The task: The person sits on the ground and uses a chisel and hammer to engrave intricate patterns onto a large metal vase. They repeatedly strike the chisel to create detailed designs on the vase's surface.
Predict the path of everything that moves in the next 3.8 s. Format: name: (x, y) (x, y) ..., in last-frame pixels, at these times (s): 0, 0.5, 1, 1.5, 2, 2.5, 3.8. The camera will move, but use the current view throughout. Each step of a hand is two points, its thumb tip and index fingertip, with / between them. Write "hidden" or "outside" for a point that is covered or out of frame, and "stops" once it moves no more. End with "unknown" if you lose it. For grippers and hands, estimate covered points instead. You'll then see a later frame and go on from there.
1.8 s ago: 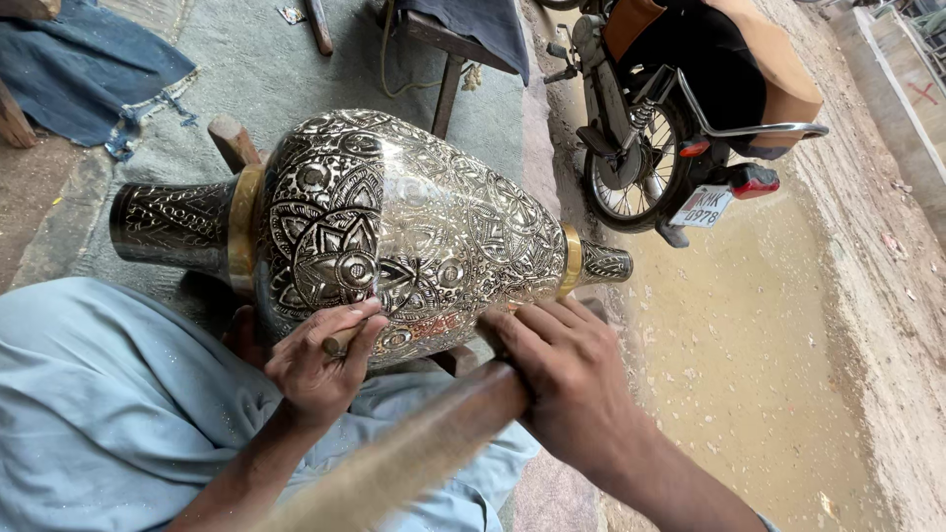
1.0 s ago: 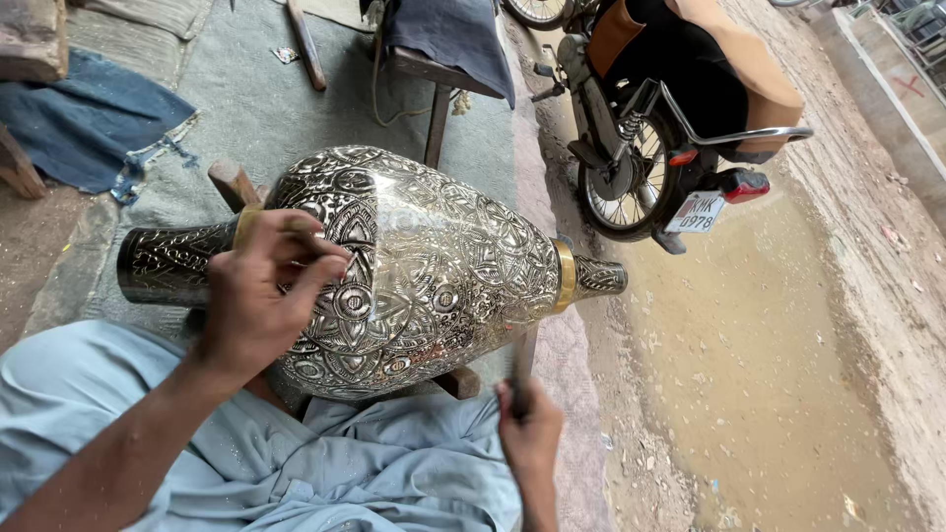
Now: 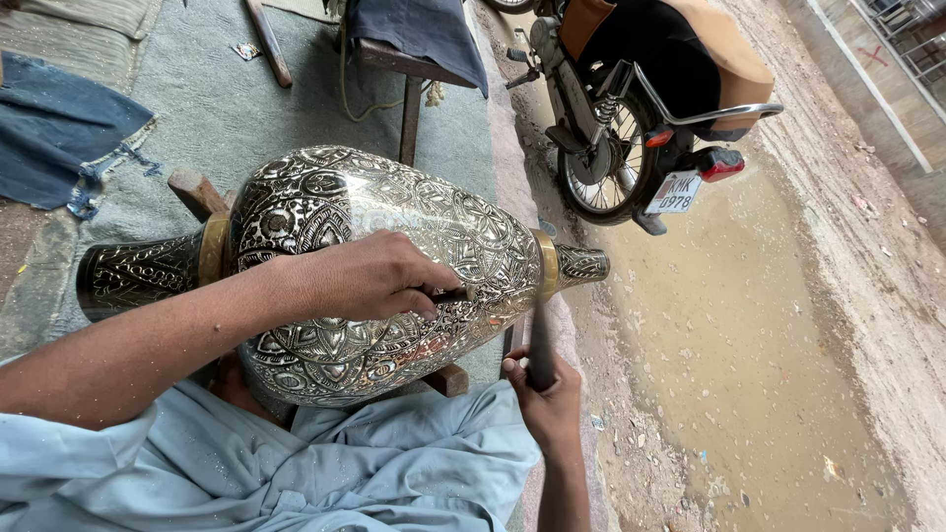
small metal chisel: (451, 296) (456, 301) (453, 310) (455, 308) (446, 307) (447, 316) (443, 344)
long wooden mallet stick: (541, 343) (508, 350) (558, 374) (500, 339) (565, 374) (525, 370) (499, 384)
left hand: (432, 316)/(457, 292) (430, 323)/(450, 300) (430, 326)/(459, 307) (428, 330)/(457, 305) (421, 330)/(453, 306) (417, 338)/(453, 316) (407, 356)/(437, 349)
right hand: (503, 363)/(512, 360) (487, 384)/(502, 377) (484, 391)/(490, 389) (486, 383)/(495, 381) (482, 394)/(490, 392) (487, 394)/(493, 390) (473, 397)/(479, 395)

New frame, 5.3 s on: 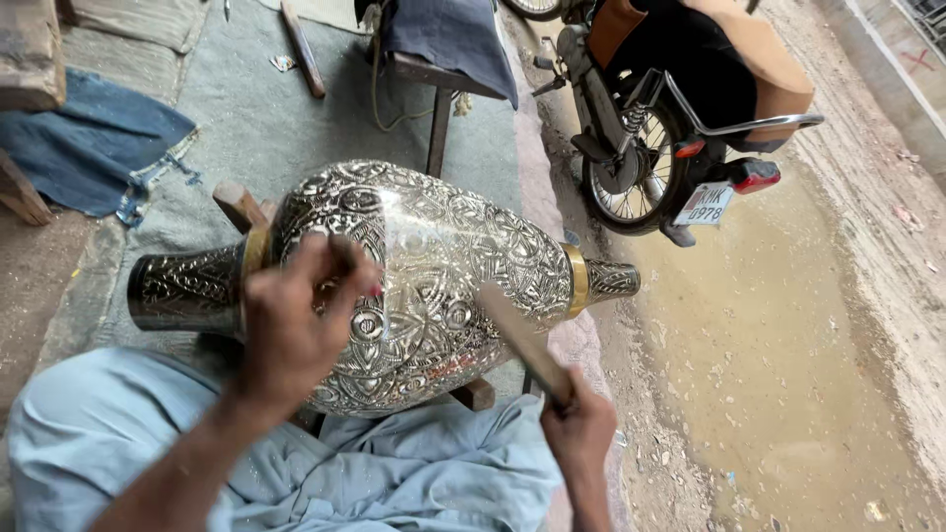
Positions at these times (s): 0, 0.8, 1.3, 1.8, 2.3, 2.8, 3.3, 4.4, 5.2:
small metal chisel: (349, 263) (342, 307) (338, 331) (355, 321) (350, 316) (355, 309) (356, 334) (378, 307) (399, 297)
long wooden mallet stick: (529, 349) (442, 330) (380, 426) (476, 353) (413, 362) (392, 364) (528, 314) (475, 283) (482, 278)
left hand: (369, 257)/(360, 254) (368, 324)/(348, 293) (380, 312)/(358, 299) (381, 311)/(366, 299) (380, 306)/(366, 290) (391, 324)/(381, 296) (383, 308)/(371, 296) (401, 299)/(393, 291) (416, 305)/(408, 288)
right hand: (547, 388)/(554, 375) (529, 333)/(521, 300) (524, 348)/(515, 304) (535, 369)/(512, 310) (566, 345)/(551, 315) (530, 350)/(520, 300) (585, 329)/(572, 309) (607, 285)/(603, 296) (589, 320)/(569, 297)

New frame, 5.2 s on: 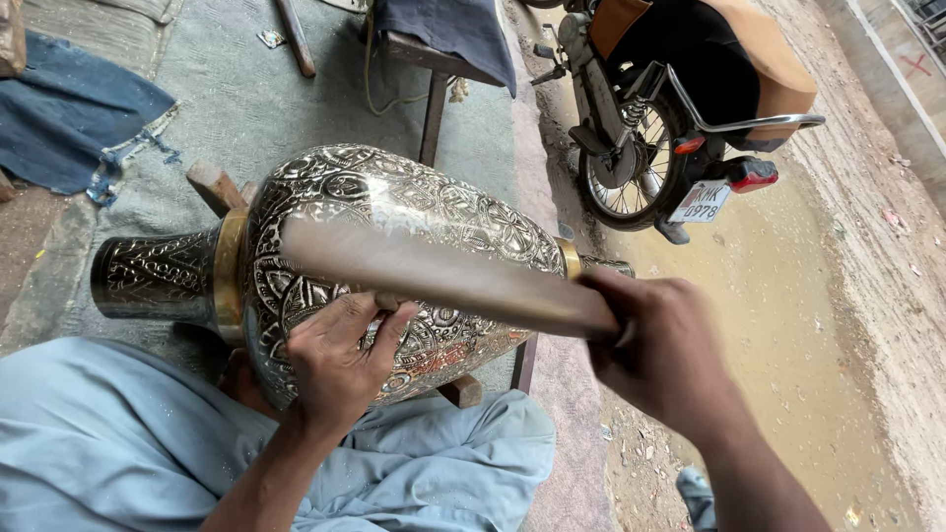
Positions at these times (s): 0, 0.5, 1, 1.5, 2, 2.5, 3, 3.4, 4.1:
small metal chisel: (386, 303) (356, 307) (322, 313) (282, 319) (101, 374) (172, 320) hidden hidden hidden
long wooden mallet stick: (473, 284) (495, 358) (455, 317) (527, 383) (541, 439) (593, 385) (284, 240) (252, 220) (239, 225)
left hand: (404, 312)/(396, 293) (398, 327)/(386, 304) (392, 332)/(385, 319) (314, 308)/(302, 299) (130, 372)/(109, 347) (191, 319)/(179, 298) (267, 254)/(253, 244) (267, 256)/(253, 242) (274, 264)/(255, 248)
right hand: (583, 329)/(563, 305) (590, 346)/(600, 305) (595, 339)/(575, 317) (588, 415)/(590, 377) (473, 459)/(478, 457) (515, 470)/(520, 425) (502, 262)/(507, 224) (373, 193)/(381, 180) (354, 190)/(388, 204)

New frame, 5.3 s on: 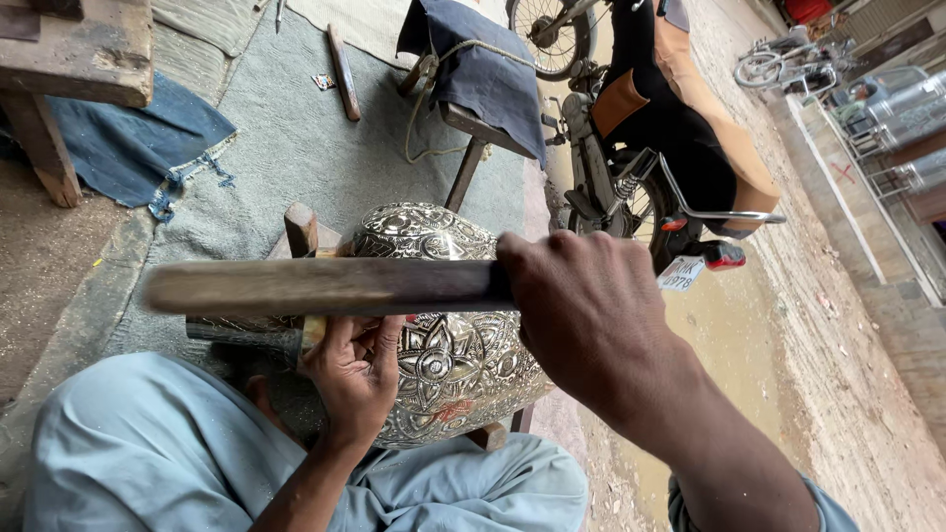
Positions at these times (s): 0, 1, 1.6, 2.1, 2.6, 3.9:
small metal chisel: hidden hidden (339, 274) (416, 275) (418, 276) (406, 278)
long wooden mallet stick: (392, 285) (417, 296) (476, 254) (760, 238) (528, 242) (554, 264)
left hand: (395, 314)/(381, 294) (404, 319)/(390, 312) (361, 287)/(356, 266) (424, 294)/(425, 264) (423, 299)/(425, 277) (419, 307)/(414, 290)
right hand: (526, 278)/(538, 281) (533, 273)/(534, 276) (574, 314)/(585, 294) (625, 279)/(642, 276) (532, 293)/(534, 277) (558, 312)/(560, 304)

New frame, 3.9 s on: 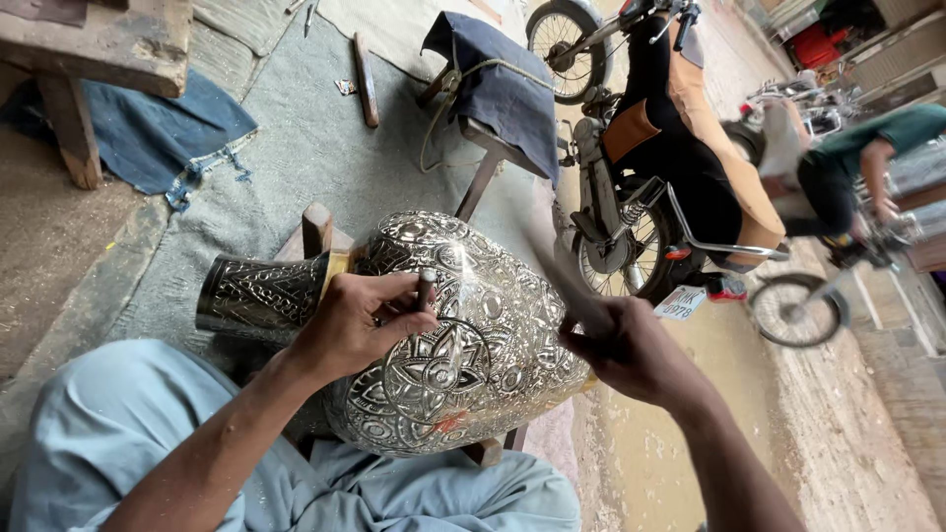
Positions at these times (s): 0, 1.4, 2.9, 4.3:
small metal chisel: (426, 291) (408, 317) (389, 269) (495, 289)
long wooden mallet stick: (569, 288) (508, 309) (584, 308) (633, 293)
left hand: (437, 321)/(432, 304) (420, 339)/(424, 317) (403, 289)/(401, 278) (493, 317)/(500, 293)
right hand: (570, 336)/(572, 328) (604, 342)/(584, 319) (585, 359)/(592, 345) (575, 360)/(574, 350)

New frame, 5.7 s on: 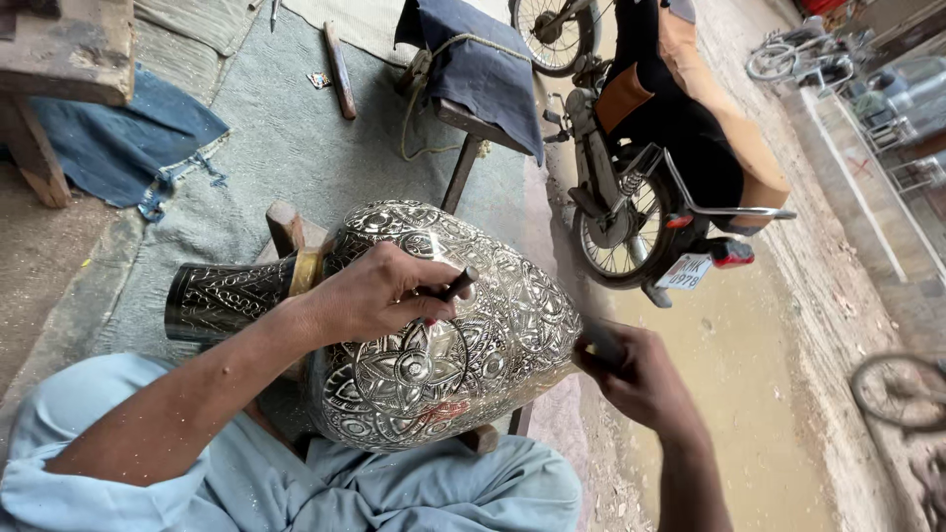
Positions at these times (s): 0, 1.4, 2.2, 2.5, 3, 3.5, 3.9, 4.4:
small metal chisel: (455, 287) (445, 291) (445, 297) (450, 298) (442, 298) (436, 293) (428, 289) (429, 304)
long wooden mallet stick: (603, 343) (567, 410) (534, 323) (496, 300) (519, 298) (510, 284) (521, 268) (558, 269)
left hand: (453, 313)/(467, 292) (454, 322)/(450, 296) (446, 322)/(454, 296) (447, 325)/(463, 302) (440, 327)/(449, 302) (435, 324)/(437, 301) (432, 322)/(435, 301) (433, 333)/(443, 296)
right hand: (572, 354)/(576, 347) (518, 450)/(533, 429) (561, 433)/(596, 374) (545, 402)/(577, 345) (554, 403)/(582, 346) (565, 406)/(592, 344) (559, 388)/(587, 322) (603, 412)/(641, 355)

